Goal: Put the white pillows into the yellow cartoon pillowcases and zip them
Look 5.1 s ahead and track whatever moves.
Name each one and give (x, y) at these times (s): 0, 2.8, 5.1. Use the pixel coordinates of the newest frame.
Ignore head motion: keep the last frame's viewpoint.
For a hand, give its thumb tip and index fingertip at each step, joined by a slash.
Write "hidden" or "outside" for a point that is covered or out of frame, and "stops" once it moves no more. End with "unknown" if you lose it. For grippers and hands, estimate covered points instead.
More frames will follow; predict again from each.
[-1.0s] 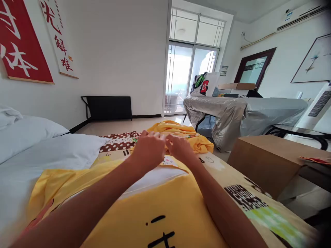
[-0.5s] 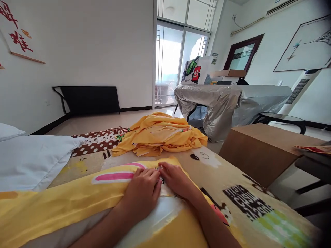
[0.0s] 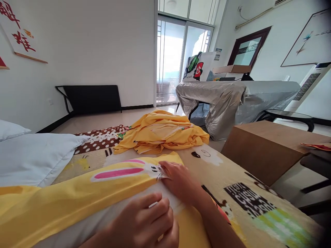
yellow cartoon pillowcase: (93, 203) outside outside
white pillow: (101, 220) outside hidden
left hand: (171, 222)/(175, 223) (171, 205)/(166, 195) unknown
right hand: (165, 176)/(158, 165) (177, 166)/(171, 161) (167, 167)/(165, 156)

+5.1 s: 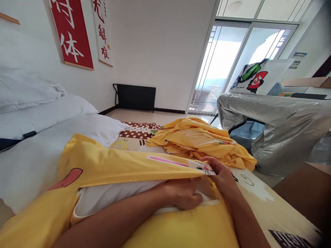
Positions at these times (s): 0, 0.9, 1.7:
yellow cartoon pillowcase: (153, 229) (150, 234) (133, 162)
white pillow: hidden (127, 192) (140, 180)
right hand: (202, 171)/(200, 161) (213, 170)/(207, 163) (213, 170)/(209, 163)

